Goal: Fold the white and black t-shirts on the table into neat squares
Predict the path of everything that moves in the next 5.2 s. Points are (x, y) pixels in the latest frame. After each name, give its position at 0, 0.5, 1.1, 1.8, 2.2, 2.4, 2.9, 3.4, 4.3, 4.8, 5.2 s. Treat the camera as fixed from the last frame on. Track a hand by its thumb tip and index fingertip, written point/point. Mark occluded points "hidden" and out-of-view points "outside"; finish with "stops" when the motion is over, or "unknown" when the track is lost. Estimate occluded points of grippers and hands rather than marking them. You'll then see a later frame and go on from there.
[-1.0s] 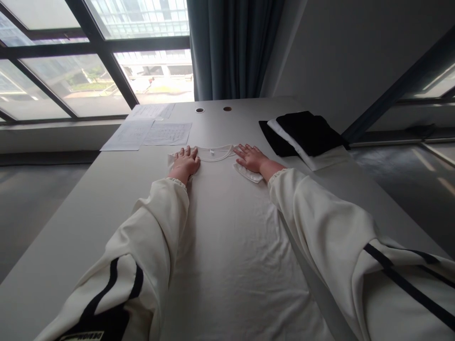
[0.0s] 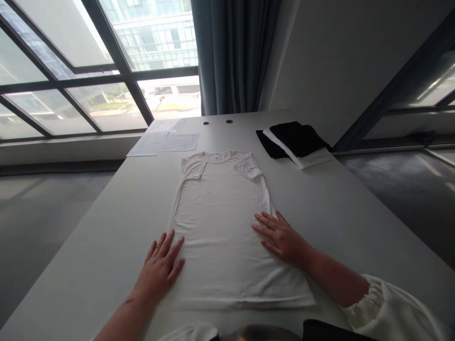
white t-shirt: (224, 216) (224, 216) (219, 227) (209, 227) (212, 228) (225, 222) (235, 221) (227, 215) (236, 211) (237, 212) (222, 214)
left hand: (179, 258)/(184, 238) (165, 270)/(168, 253) (158, 276)/(158, 286) (158, 282)/(156, 293) (160, 288)/(157, 302) (182, 288)/(178, 298) (212, 282)/(212, 277) (213, 273)/(218, 245) (284, 276)/(297, 284) (283, 284)/(283, 285) (240, 294)/(233, 297)
right hand: (262, 241)/(249, 227) (279, 253)/(266, 239) (199, 175)/(199, 177) (184, 167)/(184, 166) unknown

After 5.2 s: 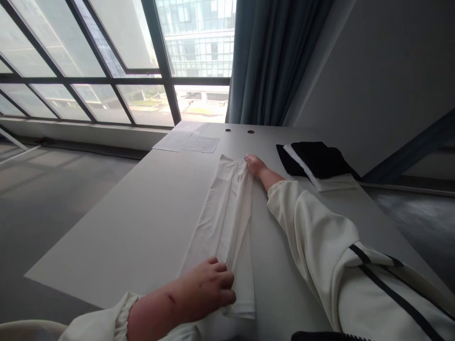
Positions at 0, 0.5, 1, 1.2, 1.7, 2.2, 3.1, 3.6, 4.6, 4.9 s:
white t-shirt: (227, 218) (227, 218) (226, 217) (227, 217) (225, 219) (225, 222) (226, 234) (232, 223) (232, 220) (232, 216)
left hand: (230, 300)/(222, 300) (221, 295)/(230, 270) (216, 311)/(216, 301) (211, 317)/(215, 304) (208, 282)/(217, 285) (177, 276)/(194, 270) (188, 290)/(197, 289) (202, 236)/(199, 242) (204, 234)/(197, 228) (210, 231)/(210, 217)
right hand: (243, 158)/(243, 157) (241, 167)/(242, 161) (242, 171)/(242, 164) (248, 203)/(242, 193) (229, 303)/(221, 278) (247, 283)/(237, 271) (253, 305)/(247, 300) (254, 234)/(252, 238) (253, 234)/(252, 234) (249, 239)/(245, 232)

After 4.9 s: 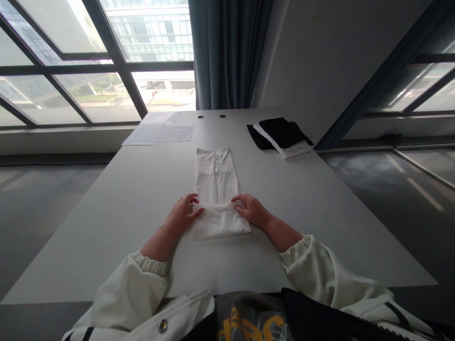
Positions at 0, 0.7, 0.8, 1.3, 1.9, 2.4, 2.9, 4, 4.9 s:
white t-shirt: (218, 192) (219, 192) (218, 192) (218, 192) (218, 190) (219, 191) (219, 191) (218, 191) (221, 213)
left hand: (201, 209)/(198, 198) (213, 216)/(210, 208) (211, 216)/(214, 208) (205, 207)/(214, 202) (223, 210)/(222, 208) (215, 210)/(212, 194) (206, 204)/(209, 197) (203, 233)/(210, 233) (203, 172)/(206, 170)
right hand: (236, 208)/(231, 203) (233, 211)/(228, 211) (233, 210)/(228, 210) (232, 208)/(231, 206) (232, 205)/(231, 208) (227, 221)/(219, 205) (235, 209)/(231, 201) (243, 230)/(236, 233) (230, 172)/(228, 168)

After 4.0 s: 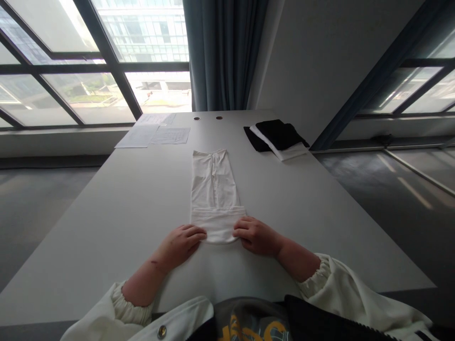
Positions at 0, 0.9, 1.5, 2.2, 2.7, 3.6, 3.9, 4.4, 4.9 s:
white t-shirt: (215, 195) (219, 217) (219, 213) (221, 224) (221, 226) (219, 219) stops
left hand: (200, 240)/(207, 240) (200, 176)/(202, 173) (200, 163)/(201, 157) (197, 203)/(202, 201) (202, 211)/(201, 210) (204, 188)/(195, 178) (205, 184)/(199, 173) (205, 240)/(210, 226) (192, 259)/(205, 245)
right hand: (241, 236)/(234, 239) (227, 175)/(225, 170) (227, 161)/(225, 158) (239, 199)/(232, 200) (239, 207)/(235, 207) (221, 191)/(224, 179) (222, 187)/(224, 176) (236, 227)/(230, 222) (238, 255)/(231, 246)

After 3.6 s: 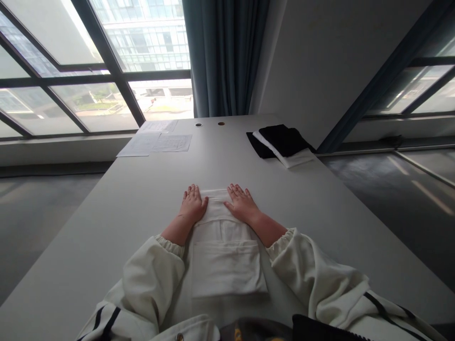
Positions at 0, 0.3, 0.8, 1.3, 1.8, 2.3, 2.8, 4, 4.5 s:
white t-shirt: (223, 237) (223, 237) (223, 237) (220, 234) (221, 240) (224, 233) (222, 221) (226, 225) (226, 227)
left hand: (206, 197)/(196, 187) (207, 193)/(201, 181) (208, 259)/(212, 242) (193, 279)/(207, 264) (197, 275)/(204, 270) (199, 225)/(200, 226) (198, 205)/(199, 193) (203, 208)/(203, 212) (208, 209)/(208, 211)
right hand: (224, 201)/(227, 188) (225, 197)/(227, 185) (240, 245)/(235, 239) (243, 276)/(235, 266) (246, 278)/(238, 275) (247, 214)/(253, 225) (237, 198)/(238, 192) (238, 209)/(236, 204) (237, 215)/(233, 199)

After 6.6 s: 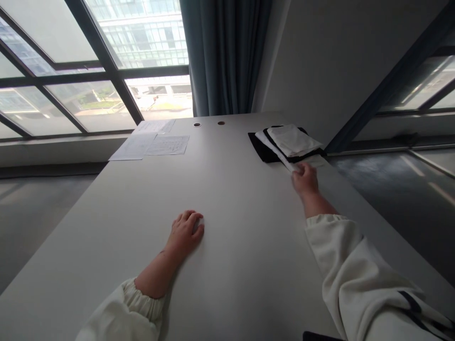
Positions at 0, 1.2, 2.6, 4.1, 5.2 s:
right hand: (294, 173)/(297, 164) (234, 226)/(231, 209) (235, 227)/(232, 210) (232, 198)/(232, 188) (234, 188)/(231, 181)

